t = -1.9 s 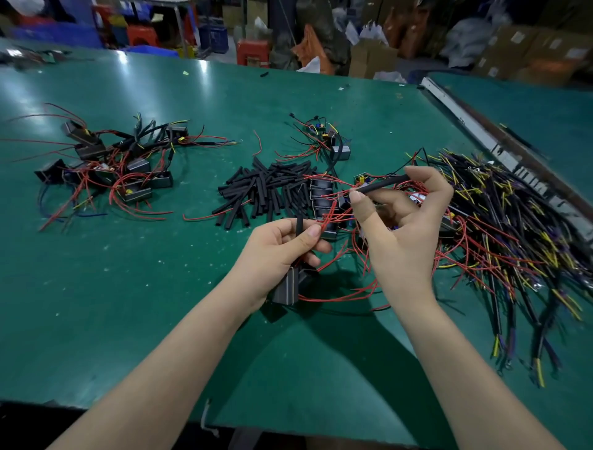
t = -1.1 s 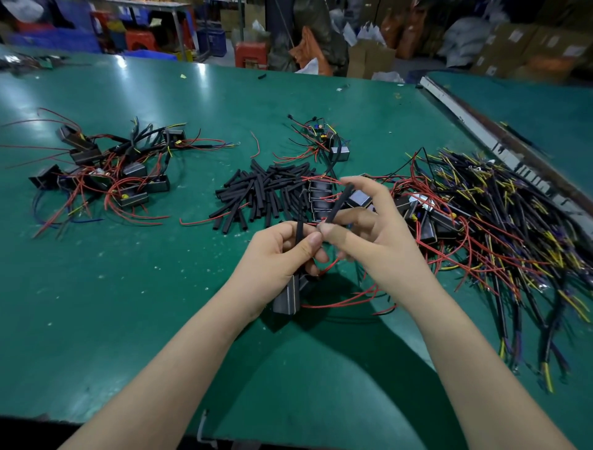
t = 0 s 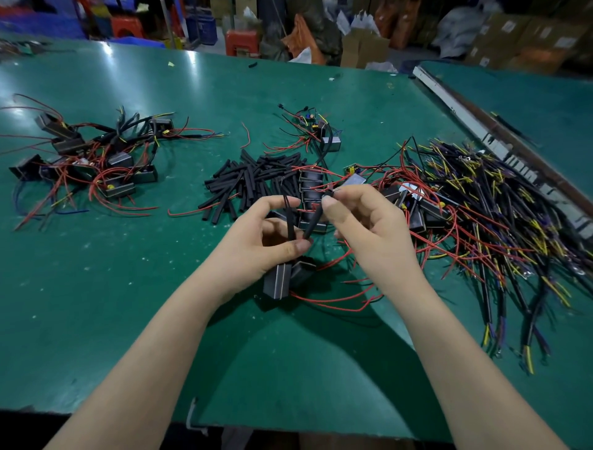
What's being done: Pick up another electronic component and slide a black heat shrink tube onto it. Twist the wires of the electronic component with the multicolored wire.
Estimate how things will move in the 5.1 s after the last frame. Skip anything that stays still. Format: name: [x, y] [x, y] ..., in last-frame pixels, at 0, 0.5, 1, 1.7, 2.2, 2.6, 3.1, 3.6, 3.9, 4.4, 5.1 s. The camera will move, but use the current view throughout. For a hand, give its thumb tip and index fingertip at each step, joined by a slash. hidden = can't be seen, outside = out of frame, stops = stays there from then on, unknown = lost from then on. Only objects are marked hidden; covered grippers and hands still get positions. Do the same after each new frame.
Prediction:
black electronic module with red and black leads: [279, 280] [290, 287] [336, 307] [358, 316] [360, 320] [360, 321] [362, 322] [370, 316] [371, 313] [364, 317] [362, 316]
black heat shrink tube: [316, 217] [325, 228] [363, 256] [394, 276] [398, 280] [396, 282] [399, 282] [382, 282] [379, 268] stops
black-sleeved multicolored wire: hidden hidden hidden hidden hidden hidden [474, 299] [556, 192] [512, 132] [457, 165] [469, 182]
left hand: [312, 245]/[304, 202] [321, 247]/[320, 227] [331, 228]/[345, 242] [390, 241]/[399, 246] [396, 251]/[403, 253] [395, 253]/[402, 253] [394, 252]/[403, 255] [396, 235]/[401, 243] [397, 235]/[400, 242] [396, 242]/[395, 240] [388, 230]/[389, 231]
right hand: [326, 201]/[327, 196] [338, 195]/[335, 191] [391, 213]/[391, 216] [543, 218]/[541, 210] [519, 289]/[522, 282] [514, 299]/[526, 283] [500, 291]/[485, 277] [544, 207]/[552, 194] [490, 144]/[471, 153] [441, 171]/[428, 178] [425, 192]/[414, 187]

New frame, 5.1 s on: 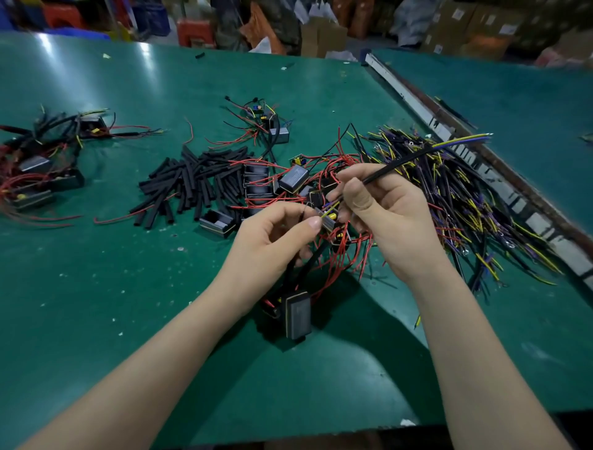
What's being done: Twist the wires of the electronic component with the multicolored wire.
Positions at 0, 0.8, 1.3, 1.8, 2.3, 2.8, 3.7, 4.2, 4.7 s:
black electronic module with red and black leads: [296, 315] [296, 315] [297, 315] [296, 315] [289, 315] [265, 331] [262, 323] [261, 323] [254, 329]
black-sleeved multicolored wire: [389, 168] [382, 170] [384, 165] [391, 177] [409, 179] [405, 180] [392, 185] [390, 185] [378, 187]
left hand: [319, 222]/[320, 224] [312, 218]/[313, 225] [315, 224]/[320, 235] [316, 223]/[325, 228] [304, 229]/[304, 218] [327, 256]/[326, 258] [316, 235]/[321, 240] [317, 230]/[328, 238] [317, 243]/[320, 251]
right hand: [348, 181]/[339, 176] [333, 191]/[332, 192] [337, 191]/[337, 198] [328, 210]/[343, 200] [343, 205]/[358, 190] [339, 203]/[355, 193] [332, 213]/[345, 205] [329, 213]/[341, 205] [322, 218]/[336, 207]

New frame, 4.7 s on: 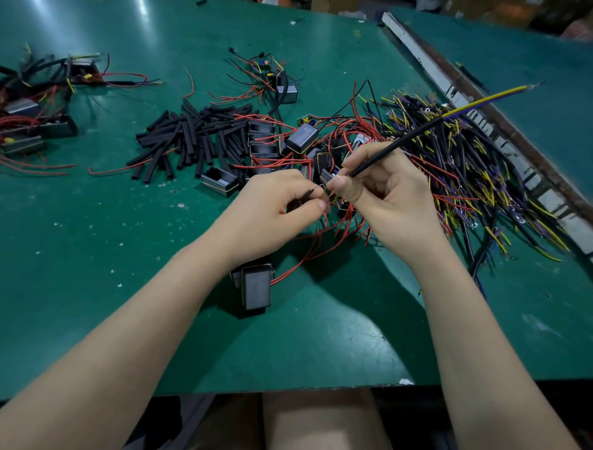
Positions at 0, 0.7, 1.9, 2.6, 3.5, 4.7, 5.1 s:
black electronic module with red and black leads: [257, 287] [268, 283] [269, 278] [271, 280] [261, 299] [267, 285] [269, 284]
black heat shrink tube: hidden hidden [274, 235] [283, 229] hidden [283, 234] [287, 228]
black-sleeved multicolored wire: [397, 145] [388, 162] [394, 137] [395, 134] [340, 174] [401, 124] [403, 131]
left hand: [325, 203]/[327, 212] [302, 173]/[308, 185] [311, 174]/[320, 178] [321, 171]/[330, 174] [319, 199]/[312, 212] [320, 183]/[327, 195] [322, 173]/[326, 194]
right hand: [332, 178]/[349, 164] [316, 180]/[330, 175] [337, 161]/[339, 168] [339, 158]/[345, 160] [319, 181]/[316, 177] [332, 165]/[353, 161] [334, 161]/[353, 155]

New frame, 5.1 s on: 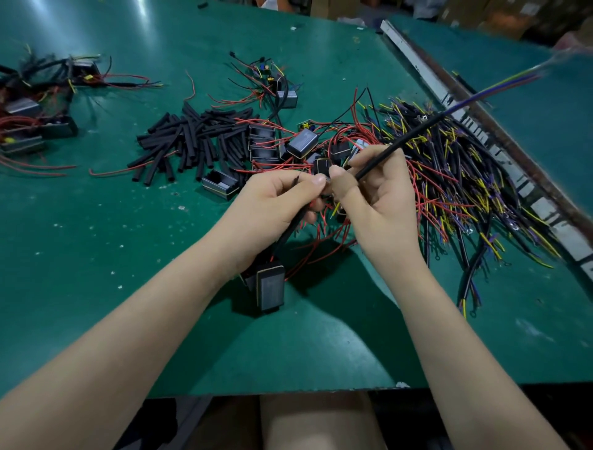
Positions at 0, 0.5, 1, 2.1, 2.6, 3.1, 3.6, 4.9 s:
black electronic module with red and black leads: [271, 288] [264, 290] [269, 287] [285, 265] [272, 273] [272, 269] stops
black-sleeved multicolored wire: [403, 140] [402, 141] [414, 134] [414, 138] [401, 140] [400, 134] [409, 140] [394, 183]
left hand: [324, 179]/[327, 199] [322, 183]/[327, 199] [319, 170]/[333, 196] [335, 184]/[339, 186] [328, 188]/[327, 186] [322, 177]/[324, 179] [325, 175]/[327, 178] [309, 159]/[321, 149]
right hand: [335, 168]/[354, 162] [340, 163]/[346, 157] [359, 150]/[358, 153] [357, 152]/[368, 147] [337, 165]/[355, 154] [348, 164]/[352, 159] [336, 180]/[358, 151] [343, 174]/[331, 160]

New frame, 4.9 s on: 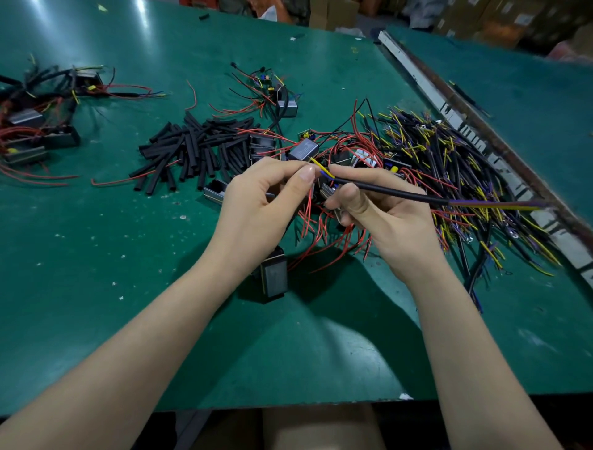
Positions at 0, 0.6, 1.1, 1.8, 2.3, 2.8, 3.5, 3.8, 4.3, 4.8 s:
black electronic module with red and black leads: [274, 276] [267, 282] [259, 283] [253, 274] [256, 273] [261, 276] [249, 286] [252, 300] [229, 289] [240, 282]
black heat shrink tube: hidden hidden [286, 232] [269, 228] [271, 225] [274, 231] [277, 238] [279, 240] [281, 245] [282, 236]
black-sleeved multicolored wire: [394, 192] [385, 195] [401, 159] [381, 191] [390, 184] [371, 201] [351, 191] [329, 175] [346, 156] [309, 138]
left hand: [309, 168]/[321, 159] [317, 182]/[316, 189] [315, 202]/[309, 222] [302, 188]/[311, 174] [302, 185]/[312, 167] [313, 191]/[312, 189] [316, 210]/[311, 217] [322, 231]/[319, 229] [316, 218]/[313, 230] [312, 193]/[311, 204]
right hand: [343, 183]/[331, 169] [331, 186]/[322, 185] [340, 175]/[334, 187] [323, 190]/[317, 180] [330, 180]/[326, 176] [313, 196]/[317, 191] [319, 199]/[316, 198] [335, 182]/[325, 189] [329, 185]/[328, 187] [318, 194]/[323, 171]

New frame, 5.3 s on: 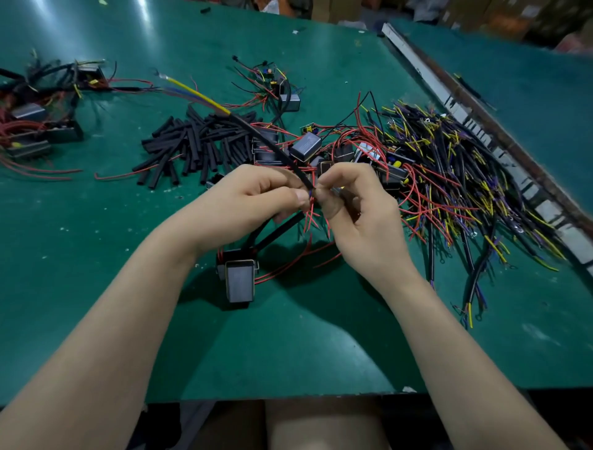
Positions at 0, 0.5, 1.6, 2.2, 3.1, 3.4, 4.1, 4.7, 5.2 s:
black electronic module with red and black leads: [239, 280] [238, 278] [230, 284] [238, 279] [251, 283] [250, 285] [257, 282] stops
black heat shrink tube: [279, 231] [280, 232] hidden [292, 238] [291, 238] [292, 240] [287, 237] [283, 234] [287, 232]
black-sleeved multicolored wire: [272, 148] [280, 154] [297, 166] [356, 138] [396, 168] [389, 163] [376, 157] [382, 178] [388, 168]
left hand: [308, 194]/[299, 218] [308, 193]/[307, 208] [318, 214]/[316, 219] [326, 199]/[324, 211] [324, 193]/[330, 205] [322, 201]/[328, 210] [325, 192]/[326, 203] [315, 184]/[320, 195] [320, 192]/[324, 204]
right hand: [322, 188]/[319, 180] [328, 192]/[322, 190] [314, 203]/[320, 177] [340, 176]/[330, 179] [327, 195]/[347, 182] [325, 194]/[355, 176] [329, 182]/[345, 171] [329, 189]/[329, 184] [327, 183]/[339, 165]

